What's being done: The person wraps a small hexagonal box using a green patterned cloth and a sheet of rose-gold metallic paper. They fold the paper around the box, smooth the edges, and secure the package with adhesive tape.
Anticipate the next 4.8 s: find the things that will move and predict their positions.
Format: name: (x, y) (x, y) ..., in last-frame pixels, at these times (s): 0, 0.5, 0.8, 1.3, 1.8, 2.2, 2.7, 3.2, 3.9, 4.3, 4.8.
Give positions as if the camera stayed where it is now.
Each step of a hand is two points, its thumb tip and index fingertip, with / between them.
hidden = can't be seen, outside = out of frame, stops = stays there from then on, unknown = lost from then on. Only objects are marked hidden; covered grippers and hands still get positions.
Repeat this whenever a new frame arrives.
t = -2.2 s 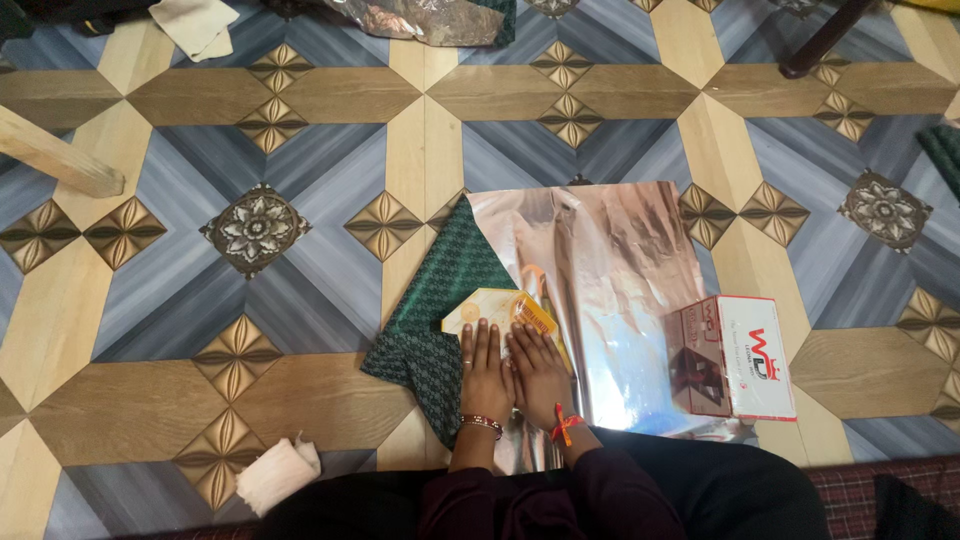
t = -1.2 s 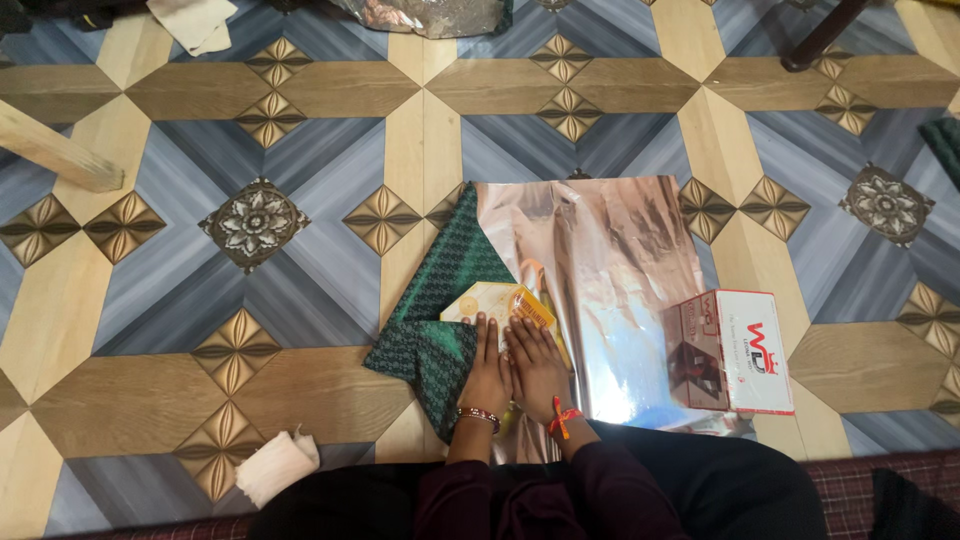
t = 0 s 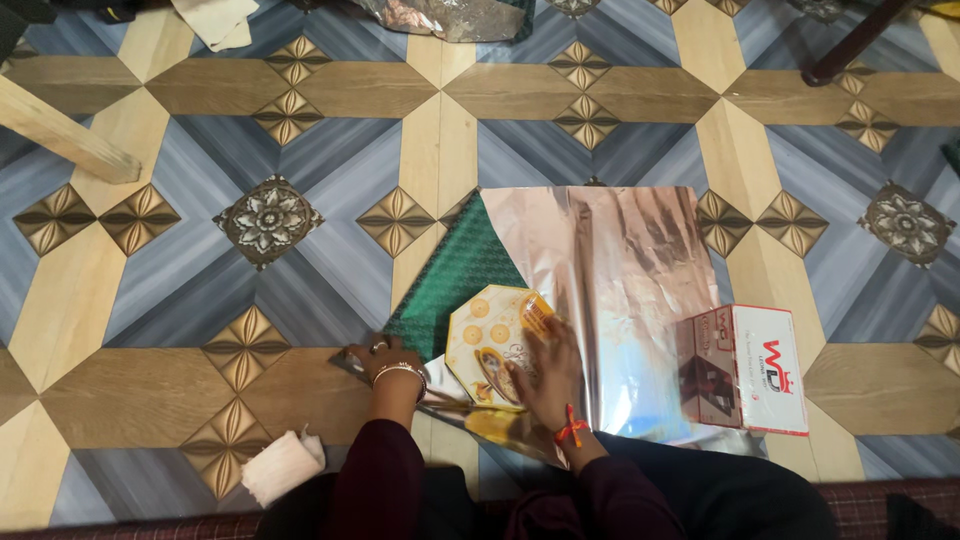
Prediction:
cream and yellow octagonal box: (502, 345) (510, 348) (513, 345) (509, 345) (506, 348) (504, 360) (507, 395) (510, 378) (488, 338) (441, 305) (441, 304)
green and rose-gold wrapping paper: (561, 318) (565, 318) (567, 318) (565, 316) (565, 318) (565, 325) (563, 328) (563, 323) (550, 318) (534, 311) (534, 310)
left hand: (411, 382)/(409, 366) (426, 362)/(416, 340) (432, 371)/(434, 354) (409, 356)/(422, 323) (389, 327)/(391, 326) (339, 312)/(336, 318) (383, 315)/(377, 296) (364, 296)/(364, 315) (386, 294)/(357, 260) (357, 336)/(327, 328) (362, 306)/(343, 289)
right hand: (511, 365)/(530, 329) (522, 359)/(567, 324) (527, 357)/(563, 325) (525, 356)/(567, 322) (522, 357)/(562, 321) (527, 365)/(557, 315) (529, 382)/(536, 335) (540, 366)/(548, 327) (525, 338)/(538, 313) (479, 314)/(503, 293) (464, 318)/(503, 288)

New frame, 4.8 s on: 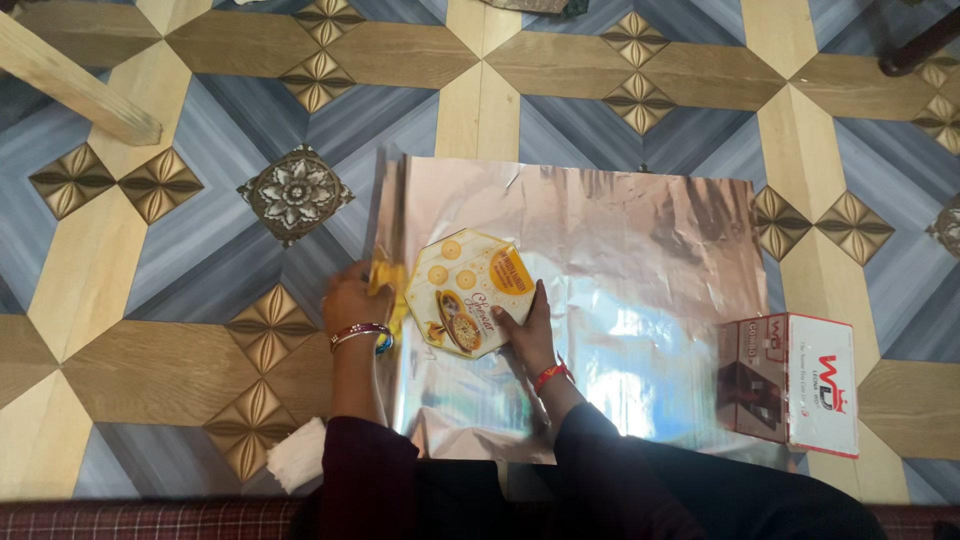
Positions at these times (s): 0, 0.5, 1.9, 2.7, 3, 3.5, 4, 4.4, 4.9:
cream and yellow octagonal box: (470, 293) (477, 303) (536, 313) (542, 315) (542, 317) (542, 318) (558, 299) stops
green and rose-gold wrapping paper: (567, 305) (558, 312) (588, 310) (599, 313) (593, 316) (598, 316) (620, 308) stops
left hand: (388, 290)/(368, 270) (391, 322)/(346, 313) (545, 337)/(529, 289) (551, 375)/(549, 343) (525, 409)/(519, 405) (555, 418)/(573, 368) (478, 390)/(471, 345) (490, 390)/(483, 389) (489, 415)/(497, 392)
right hand: (494, 309)/(534, 279) (506, 318)/(525, 290) (548, 351)/(551, 304) (548, 341)/(551, 313) (554, 340)/(552, 310) (546, 338)/(551, 309) (554, 311)/(566, 289) stops

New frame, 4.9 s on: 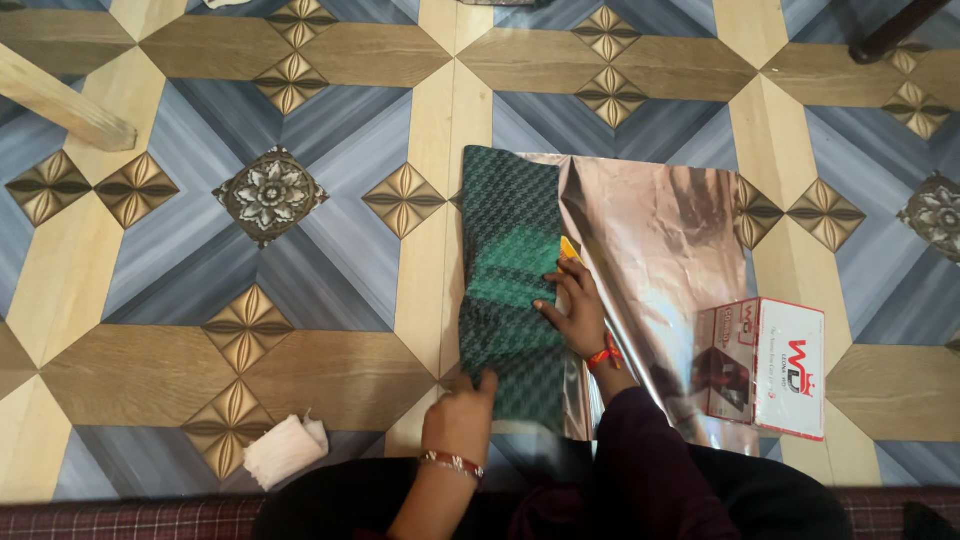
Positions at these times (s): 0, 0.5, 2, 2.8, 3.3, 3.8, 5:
cream and yellow octagonal box: (537, 285) (532, 292) (520, 300) stops
green and rose-gold wrapping paper: (597, 297) (589, 301) (581, 299) stops
red and white WD carton: (759, 366) (759, 366) (759, 366) (756, 357) (802, 355) (815, 352) (829, 349)
left hand: (473, 401)/(481, 378) (487, 444)/(502, 418) (536, 328)/(521, 271) stops
right hand: (535, 305)/(546, 278) (542, 310)/(538, 283) (573, 298)/(571, 269) (734, 369)/(810, 312) (771, 361)/(847, 322) (788, 357)/(853, 322) (544, 357)/(550, 309)

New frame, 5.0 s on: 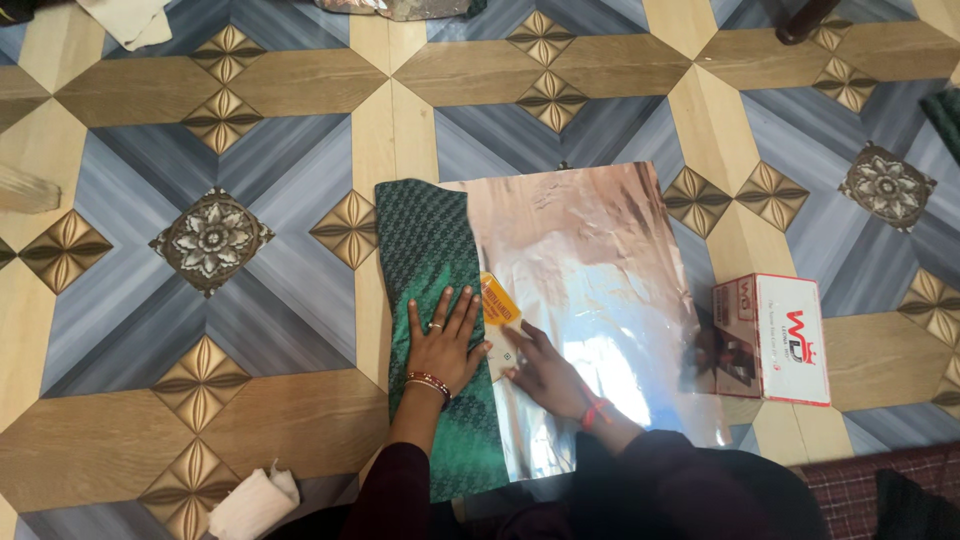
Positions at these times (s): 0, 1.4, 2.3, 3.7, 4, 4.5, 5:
cream and yellow octagonal box: (477, 327) (478, 321) (486, 324) (483, 344) (502, 316) (459, 312) hidden
green and rose-gold wrapping paper: (537, 322) (543, 317) (551, 317) (513, 300) (494, 290) (418, 277) (534, 289)
left hand: (488, 342)/(475, 296) (434, 308)/(441, 269) (416, 309)/(435, 273) (354, 330)/(352, 334) (316, 326)/(296, 291) (358, 357)/(352, 250) (619, 443)/(676, 402)
right hand: (506, 376)/(507, 327) (512, 364)/(525, 309) (537, 333)/(528, 348) (528, 344)/(535, 341) (550, 326)/(536, 334) (485, 333)/(475, 332) (533, 329)/(523, 332)

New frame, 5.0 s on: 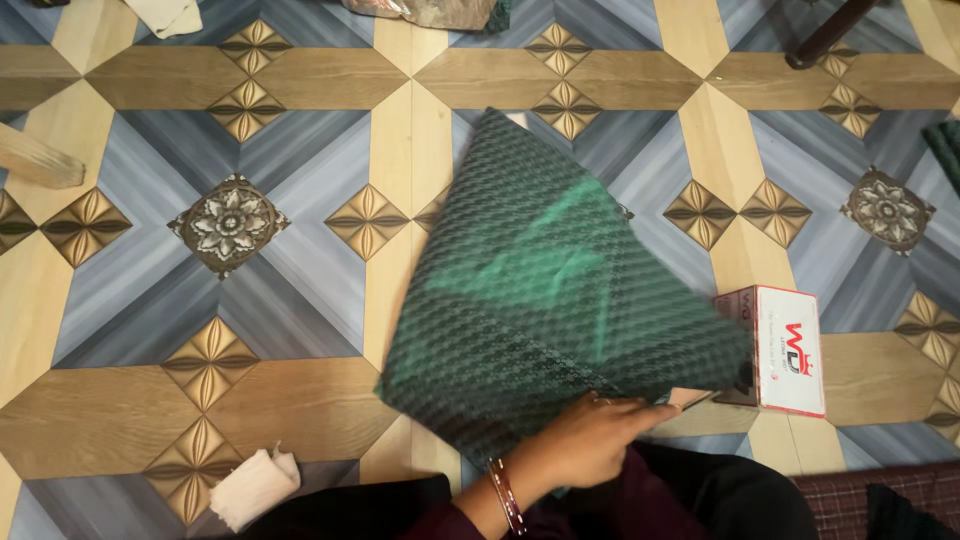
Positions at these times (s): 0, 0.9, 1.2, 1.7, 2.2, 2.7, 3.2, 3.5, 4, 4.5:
cream and yellow octagonal box: hidden hidden (697, 302) (737, 256) (532, 272) (535, 281) (525, 293) (522, 292) (503, 303) (507, 300)
green and rose-gold wrapping paper: (540, 293) (581, 284) (529, 251) (514, 226) (552, 261) (537, 275) (537, 283) (533, 284) (544, 273) (535, 271)
left hand: (617, 444)/(675, 406) (375, 345)/(390, 353) (359, 337)/(361, 347) (400, 359)/(399, 368) (387, 367)/(388, 370) (334, 343)/(355, 333) (327, 312)/(320, 294) (312, 292)/(337, 303) (440, 315)/(416, 271) (494, 351)/(453, 292)
right hand: (536, 334)/(526, 337) (656, 327)/(636, 330) (702, 338)/(675, 320) (750, 327)/(748, 285) (579, 282)/(568, 283) (586, 289)/(565, 285) (556, 303)/(592, 281) (533, 329)/(539, 291) (515, 340)/(508, 314) (552, 361)/(540, 330)

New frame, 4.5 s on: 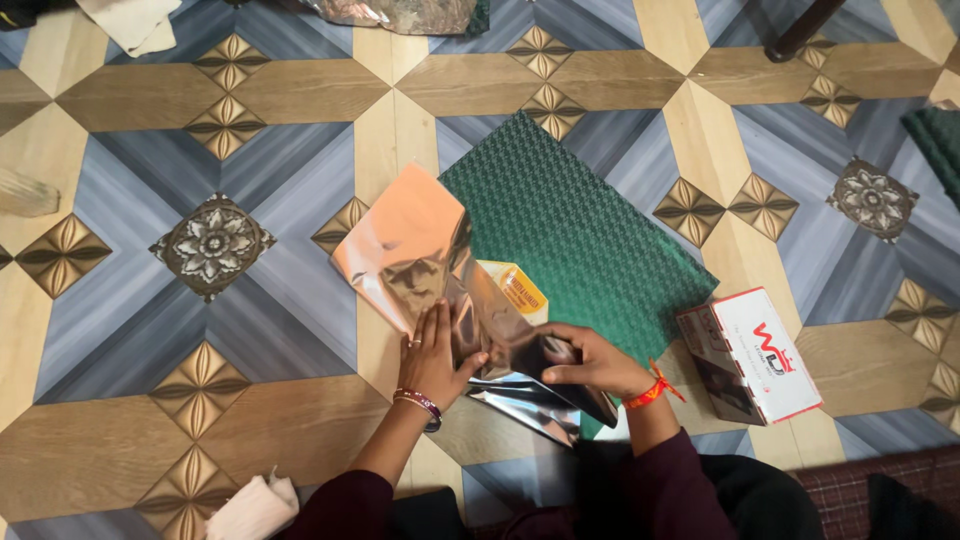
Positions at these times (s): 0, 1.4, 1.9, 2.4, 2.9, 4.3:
green and rose-gold wrapping paper: (525, 278) (505, 340) (503, 339) (507, 341) (512, 338) (494, 325)
left hand: (486, 360)/(442, 301) (483, 362)/(461, 303) (497, 390)/(496, 331) (502, 392)/(501, 329) (506, 392)/(507, 329) (478, 301)/(505, 291)
right hand: (545, 371)/(532, 338) (496, 366)/(507, 370) (494, 373)/(512, 376) (612, 338)/(659, 328) (621, 322)/(623, 306) (480, 348)/(484, 301)

